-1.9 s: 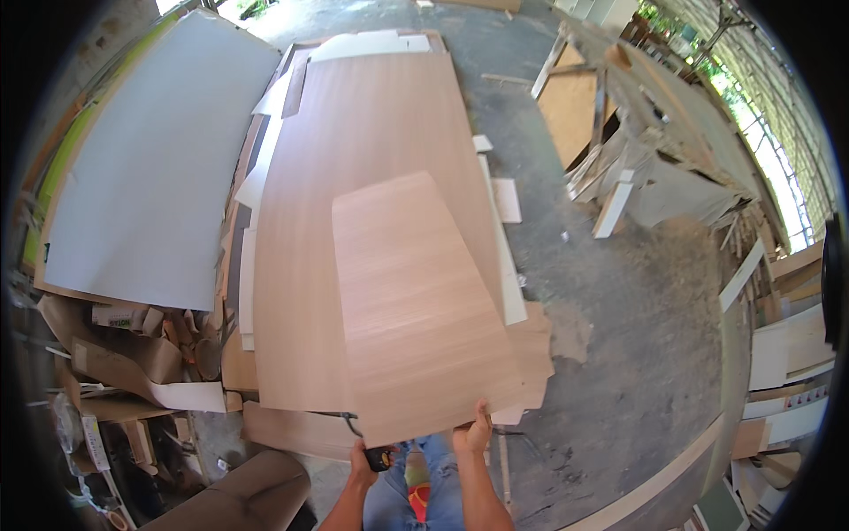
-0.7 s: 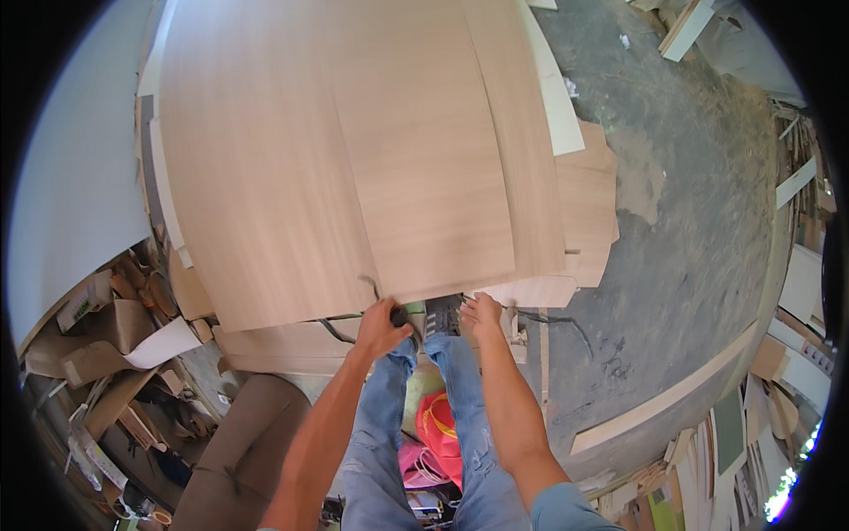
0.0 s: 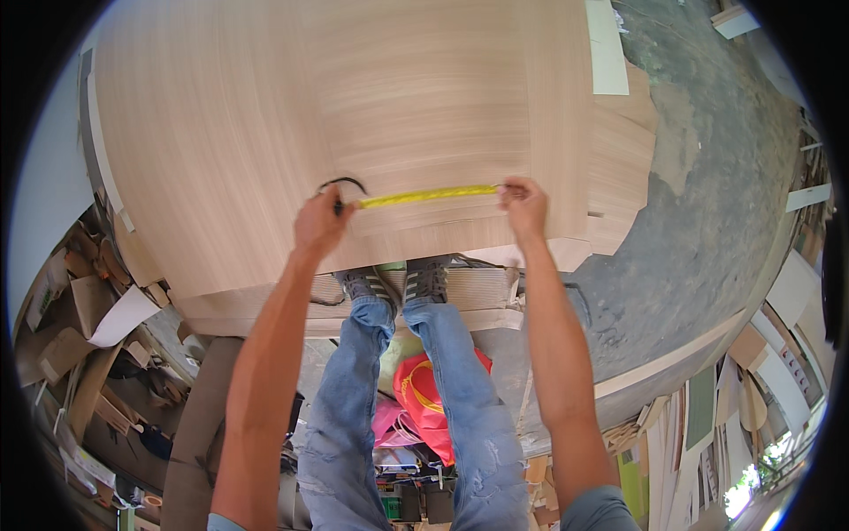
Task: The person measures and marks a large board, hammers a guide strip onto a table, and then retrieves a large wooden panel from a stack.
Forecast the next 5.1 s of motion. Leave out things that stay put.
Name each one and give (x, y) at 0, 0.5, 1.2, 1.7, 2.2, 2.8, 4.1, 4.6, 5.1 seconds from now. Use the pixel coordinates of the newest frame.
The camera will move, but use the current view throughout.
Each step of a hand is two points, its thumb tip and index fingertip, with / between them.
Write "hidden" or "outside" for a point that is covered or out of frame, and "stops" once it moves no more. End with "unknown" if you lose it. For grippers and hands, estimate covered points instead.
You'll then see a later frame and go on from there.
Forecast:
small wood-grain laminate sheet: (431, 106) (431, 106) (431, 106) (438, 67) outside outside hidden hidden hidden
large wood-grain laminate sheet: (332, 66) (332, 66) (332, 66) (332, 66) (301, 23) (252, 16) hidden hidden hidden
black tape measure with yellow blade: (337, 206) (304, 205) (358, 262) (334, 321) (310, 289) (230, 350) hidden hidden hidden
left hand: (357, 207)/(336, 204) (320, 206)/(304, 206) (366, 258)/(363, 256) (331, 300)/(335, 303) (294, 271)/(305, 273) (202, 337)/(221, 305) (245, 327)/(261, 336) (254, 339)/(248, 353) (563, 378)/(502, 421)
right hand: (498, 189)/(503, 181) (534, 180)/(542, 177) (493, 232)/(497, 225) (468, 190)/(460, 183) (479, 248)/(476, 251) (477, 257)/(461, 223) (489, 342)/(478, 328) (589, 411)/(584, 405) (608, 416)/(604, 414)

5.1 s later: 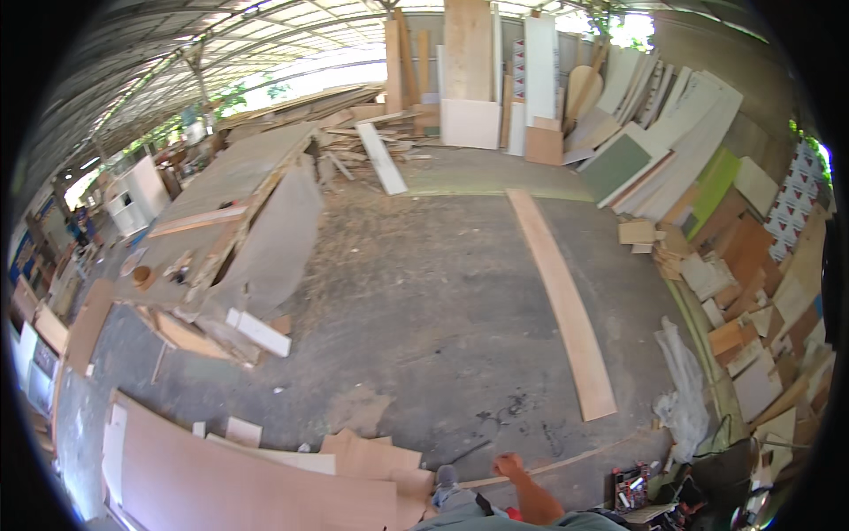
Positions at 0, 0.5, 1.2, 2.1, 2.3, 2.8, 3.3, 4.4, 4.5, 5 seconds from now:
black tape measure with yellow blade: hidden hidden (347, 342) (288, 268) (273, 258) (249, 246) (248, 251) (246, 248) (246, 244) (252, 239)
claw hammer with red and black handle: hidden (228, 203) (228, 203) (228, 203) (228, 203) (228, 203) (235, 205) (237, 156) stops
left hand: outside (355, 461)/(354, 472) (349, 332)/(347, 342) (278, 264)/(283, 266) (264, 255)/(267, 257) (248, 241)/(247, 248) (249, 246)/(249, 252) (244, 241)/(248, 250) (242, 237)/(247, 247) (242, 238)/(250, 242)
right hand: (494, 462)/(493, 466) (485, 431)/(480, 433) (471, 340)/(469, 345) (341, 207)/(341, 210) (304, 215)/(304, 218) (241, 216)/(240, 214) (245, 214)/(245, 212) (245, 195)/(246, 199) (239, 193)/(239, 197) (252, 192)/(252, 186)

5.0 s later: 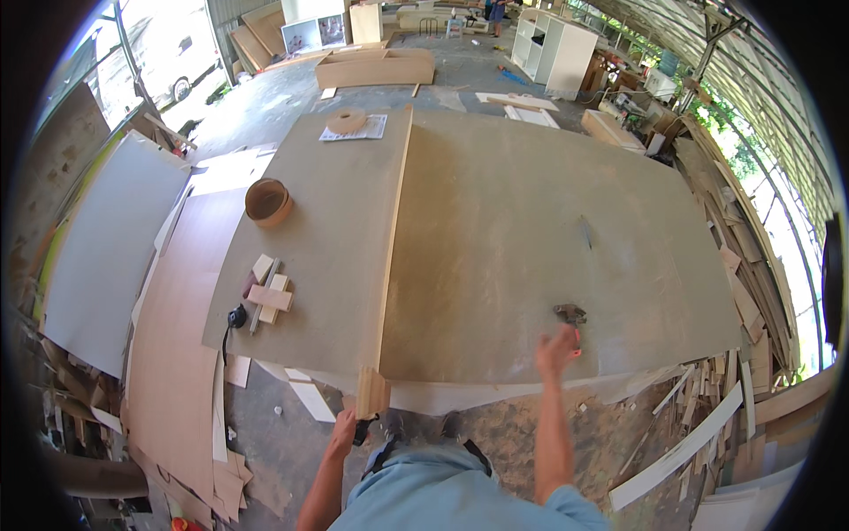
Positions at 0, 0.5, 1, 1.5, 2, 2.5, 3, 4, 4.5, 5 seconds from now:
black tape measure with yellow blade: (359, 430) (350, 434) (347, 435) hidden hidden hidden hidden hidden (344, 450) (322, 427)
claw hammer with red and black handle: (572, 327) (532, 328) (432, 330) (411, 284) (395, 281) (409, 273) (373, 228) (377, 318) (454, 334) (467, 338)
long T-shaped wooden guide strip: (390, 252) (379, 260) (377, 259) (378, 254) (363, 255) (345, 279) (341, 306) (317, 282) (358, 276) (362, 281)
left hand: (356, 408)/(364, 418) (353, 411)/(361, 420) (354, 415)/(362, 419) (356, 417)/(364, 422) (352, 422)/(357, 421) (308, 484)/(311, 475) (309, 530)/(312, 517) (305, 496)/(306, 492) (368, 457)/(334, 436) (358, 457)/(328, 432)
right hand: (533, 337)/(551, 326) (525, 331)/(523, 337) (430, 335)/(427, 344) (416, 288)/(407, 297) (395, 286)/(392, 293) (409, 280)/(402, 289) (383, 229)/(378, 240) (382, 324)/(381, 335) (455, 344)/(450, 349) (472, 347)/(466, 352)

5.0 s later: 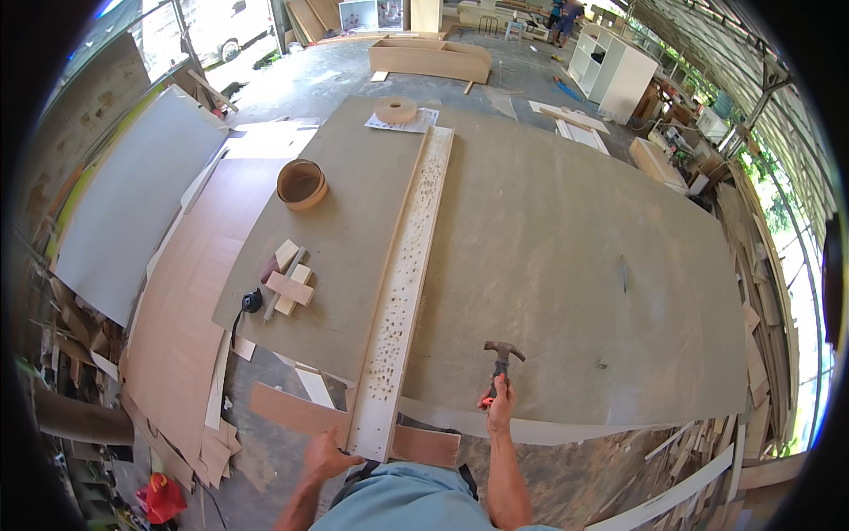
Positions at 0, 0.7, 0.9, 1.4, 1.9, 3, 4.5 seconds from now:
black tape measure with yellow blade: (331, 428) (297, 378) (335, 373) (444, 381) (495, 386) (488, 409) (634, 330)
long T-shaped wooden guide strip: (402, 285) (403, 255) (403, 255) (403, 255) (406, 253) (389, 230) (389, 230)
left hand: (360, 462)/(335, 431) (319, 368)/(323, 357) (354, 354)/(361, 354) (436, 352)/(437, 350) (407, 335)/(387, 290) (425, 339)/(419, 319) (484, 284)/(483, 286)
right hand: (500, 376)/(492, 379) (506, 377)/(497, 381) (502, 380)/(505, 387) (428, 385)/(444, 373) (486, 381)/(491, 379) (479, 407)/(495, 393) (629, 335)/(628, 329)

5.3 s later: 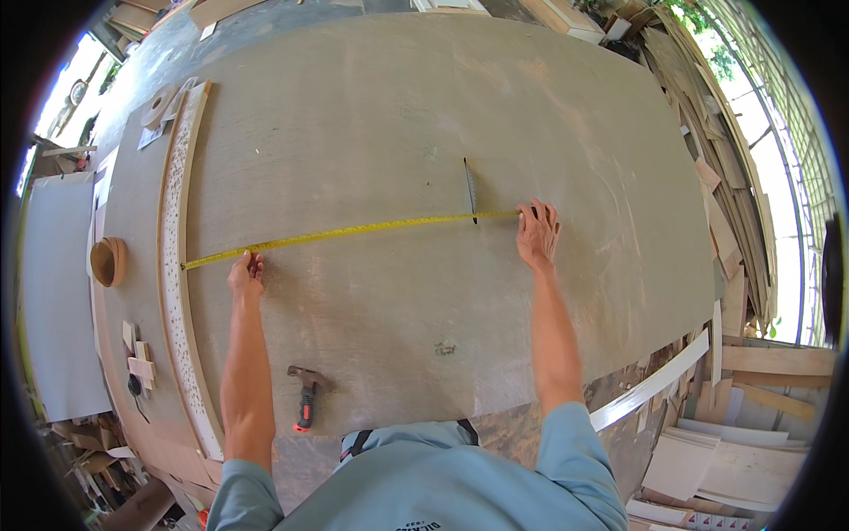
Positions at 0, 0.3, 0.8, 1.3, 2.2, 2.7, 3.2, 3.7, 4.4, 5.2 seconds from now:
long T-shaped wooden guide strip: (174, 265) (174, 265) (174, 265) (174, 265) (169, 255) stops
left hand: (247, 250)/(249, 252) (241, 247)/(245, 248) (238, 242)/(243, 243) (238, 242)/(244, 244) (204, 396)/(195, 405) (202, 387)/(199, 402) stops

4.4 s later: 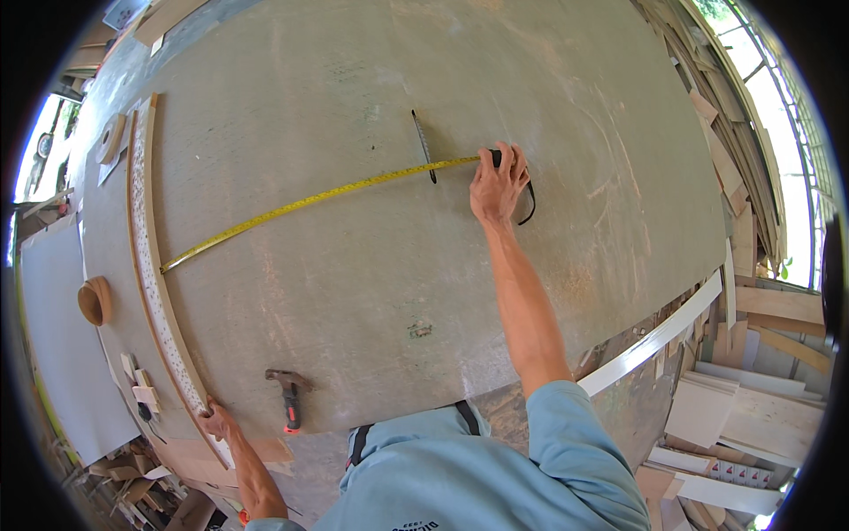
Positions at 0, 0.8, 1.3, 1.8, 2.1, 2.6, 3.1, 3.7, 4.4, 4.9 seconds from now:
black tape measure with yellow blade: (494, 158) (491, 158) (490, 158) (490, 160) (490, 159) (491, 158) (494, 158) (509, 180) (490, 329) (366, 391)
long T-shaped wooden guide strip: (149, 272) (146, 271) (143, 270) (143, 269) (143, 269) (145, 269) (155, 271) (162, 320) (174, 345) (153, 381)
left hand: (208, 396)/(210, 412) (206, 398)/(207, 414) (206, 398)/(207, 414) (204, 398)/(204, 414) (204, 399)/(203, 414) (204, 398)/(204, 412) (211, 397)/(205, 407) (232, 452)/(226, 457) (247, 443)/(249, 435) (243, 462)/(243, 455)
right hand: (482, 165)/(482, 154) (482, 166)/(480, 153) (481, 164)/(481, 155) (481, 167)/(480, 156) (481, 167)/(480, 155) (481, 166)/(480, 155) (481, 163)/(482, 153) (507, 187)/(505, 178) (478, 328)/(483, 322) (363, 389)/(359, 383)

